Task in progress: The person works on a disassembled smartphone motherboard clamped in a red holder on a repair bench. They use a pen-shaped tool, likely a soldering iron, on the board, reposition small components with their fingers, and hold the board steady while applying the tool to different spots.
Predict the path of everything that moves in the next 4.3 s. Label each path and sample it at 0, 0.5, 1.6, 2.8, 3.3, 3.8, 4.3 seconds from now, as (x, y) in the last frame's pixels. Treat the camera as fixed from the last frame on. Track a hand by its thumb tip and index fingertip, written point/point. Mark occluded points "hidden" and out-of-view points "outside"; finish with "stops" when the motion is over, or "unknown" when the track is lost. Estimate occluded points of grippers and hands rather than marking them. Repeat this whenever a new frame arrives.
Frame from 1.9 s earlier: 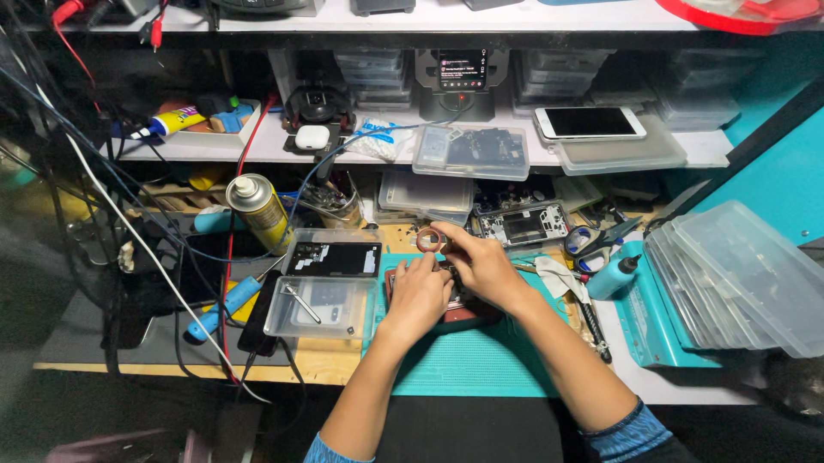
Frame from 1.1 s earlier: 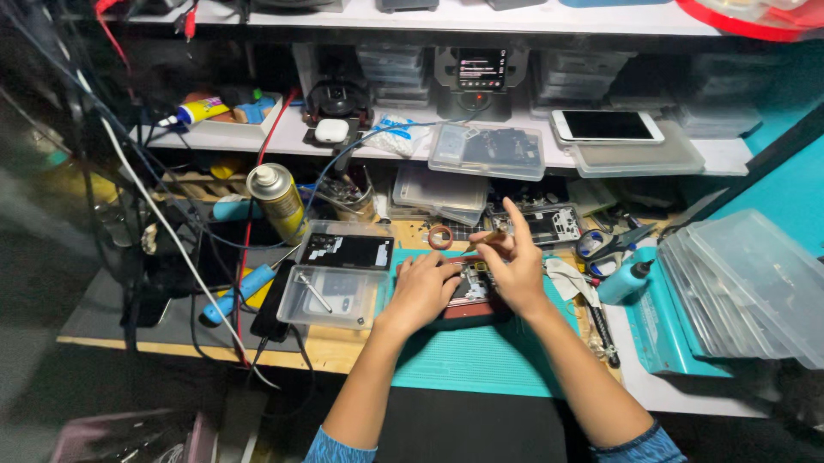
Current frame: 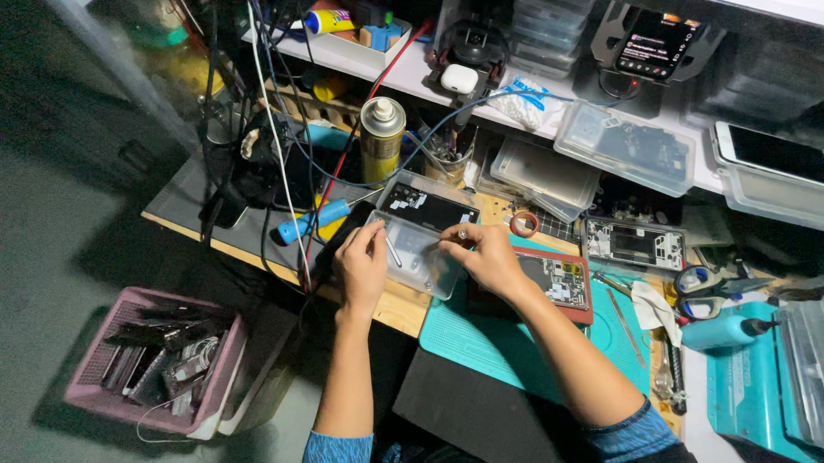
brown pen-shaped precision screwdriver: (452, 238) (499, 249) (648, 274) (645, 278) stops
left hand: (386, 214)/(385, 203) (431, 223)/(431, 210) (603, 285)/(601, 261) (608, 279)/(606, 271) (602, 280)/(597, 274) stops
right hand: (439, 243)/(439, 234) (491, 248)/(491, 243) (658, 268)/(649, 258) (659, 272)/(648, 263) (656, 275)/(647, 266) (645, 278)/(639, 270) (644, 281)/(642, 271)

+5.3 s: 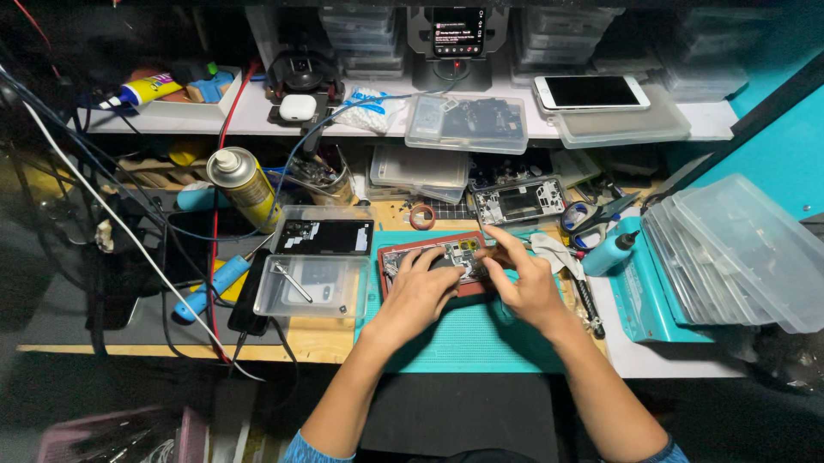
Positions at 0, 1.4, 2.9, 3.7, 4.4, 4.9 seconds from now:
brown pen-shaped precision screwdriver: (489, 253) (476, 248) (518, 235) stops
left hand: (461, 289)/(468, 268) (467, 281)/(466, 267) (461, 283)/(463, 265) (468, 284)/(470, 266) (476, 254)/(469, 248) (477, 247)/(470, 242)
right hand: (489, 262)/(489, 226) (476, 260)/(470, 228) (509, 233)/(512, 225) (496, 231)/(502, 223) (503, 234)/(512, 218) (504, 236)/(515, 219)

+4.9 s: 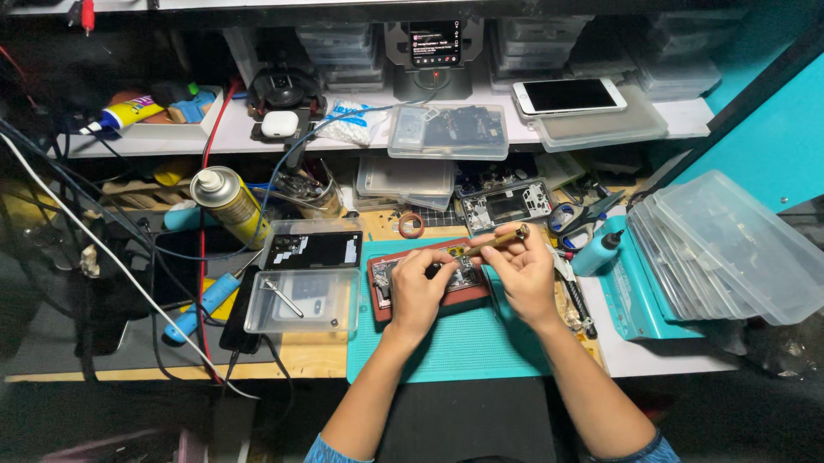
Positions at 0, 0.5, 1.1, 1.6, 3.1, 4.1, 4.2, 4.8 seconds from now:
right hand: (487, 245)/(496, 227) (483, 247)/(493, 231) (473, 256)/(480, 239) (475, 253)/(483, 235) (475, 255)/(481, 240) (475, 255)/(483, 239) (475, 255)/(483, 240) (473, 259)/(478, 244)

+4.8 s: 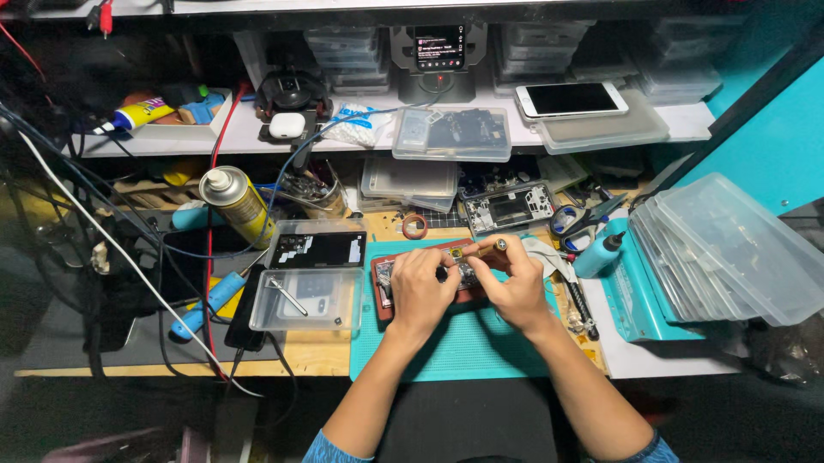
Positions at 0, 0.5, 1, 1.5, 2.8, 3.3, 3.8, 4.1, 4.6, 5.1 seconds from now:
brown pen-shaped precision screwdriver: (487, 251) (487, 249) (490, 249) (474, 245) (460, 244) stops
left hand: (461, 257)/(452, 258) (467, 259)/(455, 252) (463, 259)/(455, 256) (457, 281)/(440, 250) stops
right hand: (475, 259)/(480, 245) (474, 255)/(481, 240) (476, 255)/(484, 240) (467, 253)/(474, 211) (450, 250)/(447, 213) (452, 247)/(441, 214) (456, 245)/(451, 216) (453, 252)/(446, 218) (448, 252)/(435, 219) (449, 251)/(444, 216)

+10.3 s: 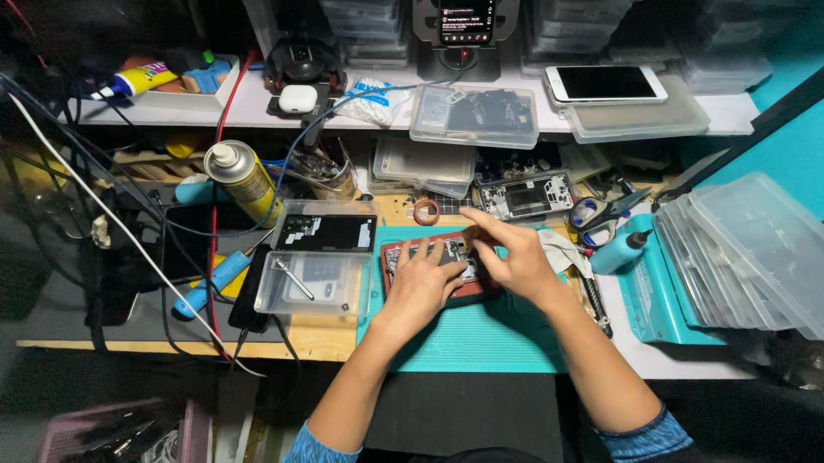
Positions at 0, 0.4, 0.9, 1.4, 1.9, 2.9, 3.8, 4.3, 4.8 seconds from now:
brown pen-shaped precision screwdriver: (475, 235) (480, 236) (471, 237) (480, 232) (476, 233) (488, 226) (489, 224) (481, 231) (484, 230)
left hand: (471, 277)/(473, 255) (471, 279)/(473, 254) (472, 277)/(473, 253) (474, 278)/(474, 254) (473, 277)/(475, 253) (453, 253)/(444, 229) (476, 262)/(452, 214) stops
right hand: (474, 242)/(465, 207) (472, 240)/(470, 208) (472, 244)/(461, 210) (468, 240)/(467, 205) (472, 242)/(465, 203) (472, 239)/(479, 195) (473, 236)/(480, 196) (471, 245)/(474, 202) (470, 239)/(474, 198)

